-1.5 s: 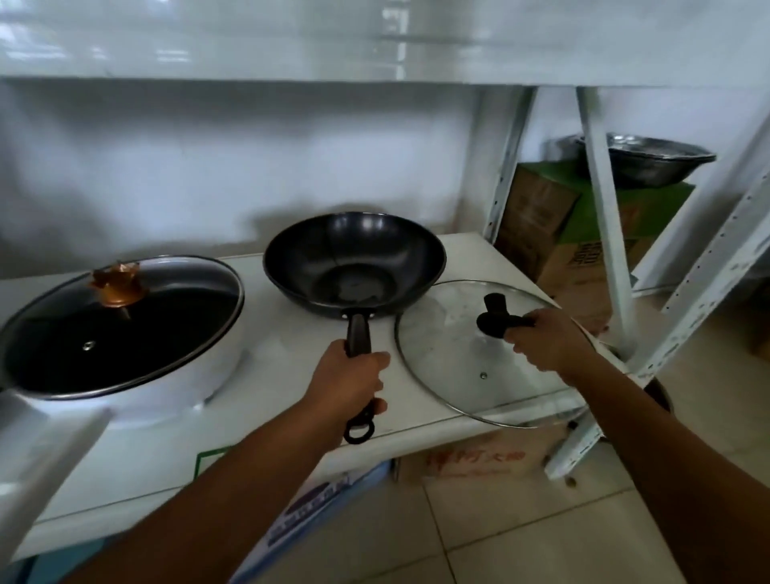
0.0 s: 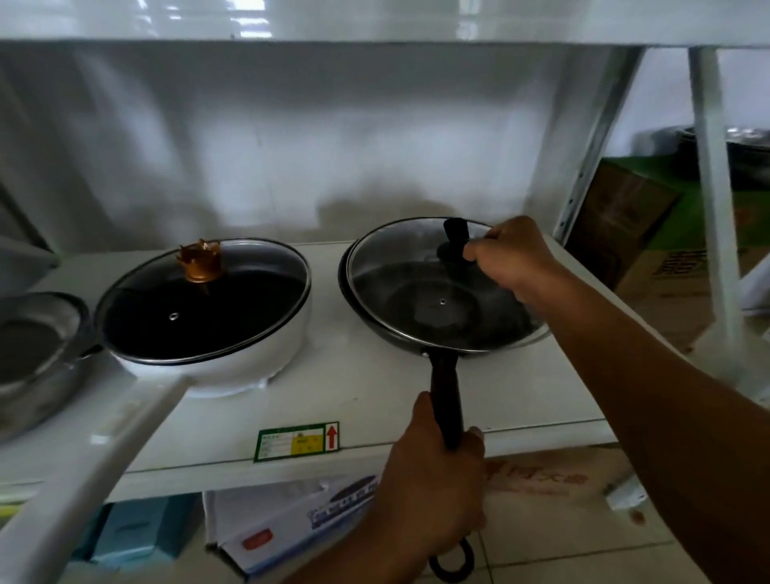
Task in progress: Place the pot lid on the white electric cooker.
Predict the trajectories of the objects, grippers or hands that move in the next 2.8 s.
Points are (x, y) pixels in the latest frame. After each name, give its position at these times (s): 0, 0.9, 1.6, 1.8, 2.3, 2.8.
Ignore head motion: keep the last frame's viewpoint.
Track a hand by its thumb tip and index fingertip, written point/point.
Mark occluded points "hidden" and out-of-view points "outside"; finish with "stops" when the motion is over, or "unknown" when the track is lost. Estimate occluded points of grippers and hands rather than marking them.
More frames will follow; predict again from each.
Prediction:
glass lid with black knob: (448, 283) (434, 279) (437, 283) (435, 283) (437, 283) (441, 265)
black wok with long handle: (436, 293) (435, 296) (436, 299) (436, 299) (438, 299) (437, 269)
left hand: (474, 414)/(465, 411) (474, 408)/(461, 399) (470, 406)/(462, 401) (471, 409)/(463, 400) (480, 411)/(476, 407) (350, 238)/(331, 213)
right hand: (462, 250)/(473, 259) (448, 250)/(457, 247) (446, 240)/(467, 246) (452, 241)/(472, 247) (455, 219)/(465, 253) (402, 190)/(429, 183)

